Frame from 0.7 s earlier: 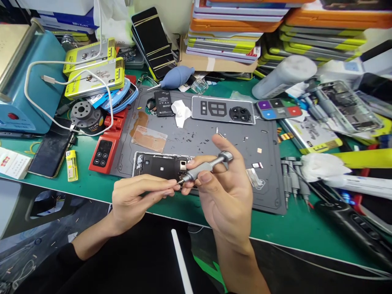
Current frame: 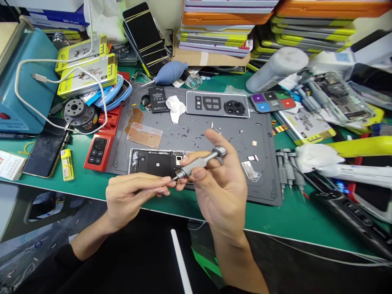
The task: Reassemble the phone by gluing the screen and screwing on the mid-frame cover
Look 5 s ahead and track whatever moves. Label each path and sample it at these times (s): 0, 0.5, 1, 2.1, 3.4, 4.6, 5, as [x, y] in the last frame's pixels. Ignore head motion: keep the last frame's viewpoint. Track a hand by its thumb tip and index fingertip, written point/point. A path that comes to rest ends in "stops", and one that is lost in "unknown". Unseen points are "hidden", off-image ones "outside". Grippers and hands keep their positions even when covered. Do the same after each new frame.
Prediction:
gray precision screwdriver: [198, 163] [216, 156] [236, 147] [220, 152] [236, 137] [152, 176] [152, 175]
left hand: [165, 190]/[173, 180] [159, 182]/[165, 177] [160, 176]/[168, 169] [143, 176]/[148, 163] [123, 175]/[132, 173] [123, 195]/[129, 189] [124, 194]/[127, 191]

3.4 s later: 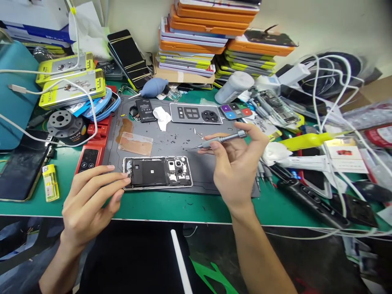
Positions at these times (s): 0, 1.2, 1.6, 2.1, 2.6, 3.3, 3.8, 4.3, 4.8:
gray precision screwdriver: [219, 140] [154, 183] [153, 181] [152, 181] [152, 150] [123, 147] [115, 151] stops
left hand: [118, 187]/[129, 183] [123, 208]/[128, 201] [123, 207]/[127, 203] [123, 210]/[127, 205] [129, 197]/[132, 181] [131, 194]/[133, 178] [132, 194]/[133, 179] [129, 193]/[132, 178] [129, 192]/[132, 176]
right hand: [213, 144]/[233, 128] [154, 189]/[167, 158] [155, 186]/[166, 155] [153, 185]/[162, 155] [151, 158]/[157, 123] [128, 156]/[113, 130] [125, 154]/[106, 134] [123, 152]/[102, 136] [123, 147]/[99, 134]

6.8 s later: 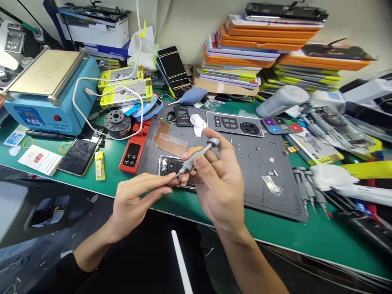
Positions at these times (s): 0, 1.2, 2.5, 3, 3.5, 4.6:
gray precision screwdriver: [197, 157] [184, 162] [179, 151] [173, 151] [159, 153] [168, 147]
left hand: [172, 189]/[180, 173] [163, 191]/[169, 177] [151, 182]/[157, 174] [152, 181]/[158, 174] [151, 181]/[158, 174] [147, 177]/[156, 169]
right hand: [195, 156]/[203, 133] [181, 162]/[189, 143] [171, 159]/[184, 131] [166, 161]/[174, 135] [164, 152]/[154, 137] [170, 144]/[159, 133]

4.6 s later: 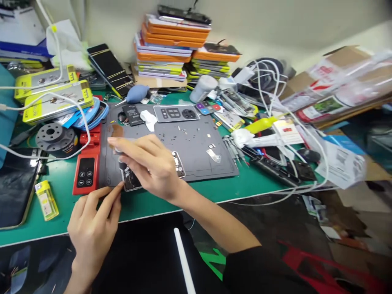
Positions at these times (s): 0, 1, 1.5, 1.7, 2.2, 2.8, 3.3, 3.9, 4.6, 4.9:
gray precision screwdriver: [121, 159] [197, 125] [164, 171] [154, 173] [149, 173] [139, 171] [129, 170] [117, 176] [117, 169] [121, 172]
left hand: [114, 193]/[121, 183] [112, 196]/[116, 204] [143, 202]/[140, 183] [135, 202]/[139, 189] [135, 205]/[136, 189] [117, 198]/[118, 190] [120, 200]/[121, 193] [123, 205]/[133, 191] [126, 203]/[134, 187] [142, 195]/[135, 190]
right hand: [121, 156]/[107, 148] [201, 123]/[203, 109] [162, 175]/[174, 140] [151, 176]/[160, 144] [147, 175]/[152, 147] [134, 179]/[137, 159] [127, 179]/[123, 157] [127, 173]/[110, 163] [127, 169]/[106, 157] [131, 167]/[110, 158]

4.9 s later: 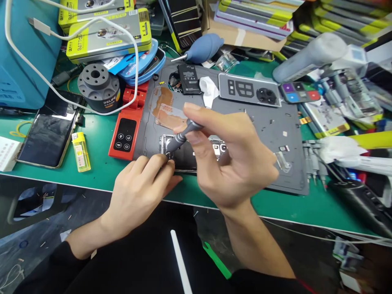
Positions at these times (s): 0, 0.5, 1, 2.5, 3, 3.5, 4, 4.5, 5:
gray precision screwdriver: [180, 138] [189, 127] [250, 196] [214, 198] [215, 198] [209, 192] [212, 191] [215, 189] [216, 189]
left hand: [177, 174]/[168, 166] [174, 166]/[168, 165] [159, 173]/[171, 169] [154, 177]/[171, 163] [165, 179]/[169, 173] [172, 172]/[175, 168] [177, 170]/[176, 168] [163, 175]/[171, 168] [157, 175]/[172, 168]
right hand: [189, 137]/[182, 109] [162, 147]/[178, 97] [218, 184]/[216, 168] [220, 184]/[199, 166] [218, 181]/[195, 167] [211, 176]/[194, 167] [205, 172]/[200, 171] [216, 174]/[202, 169] [209, 173]/[198, 169]

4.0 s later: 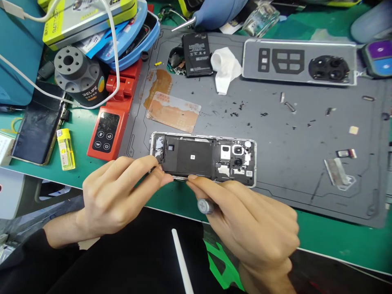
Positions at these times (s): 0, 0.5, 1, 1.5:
left hand: [164, 176]/[161, 175] [149, 180]/[157, 173] [143, 179]/[159, 173] [140, 193]/[161, 180]
right hand: [202, 181]/[194, 180] [216, 184]/[196, 177] [208, 182]/[193, 176] [215, 193]/[195, 176]

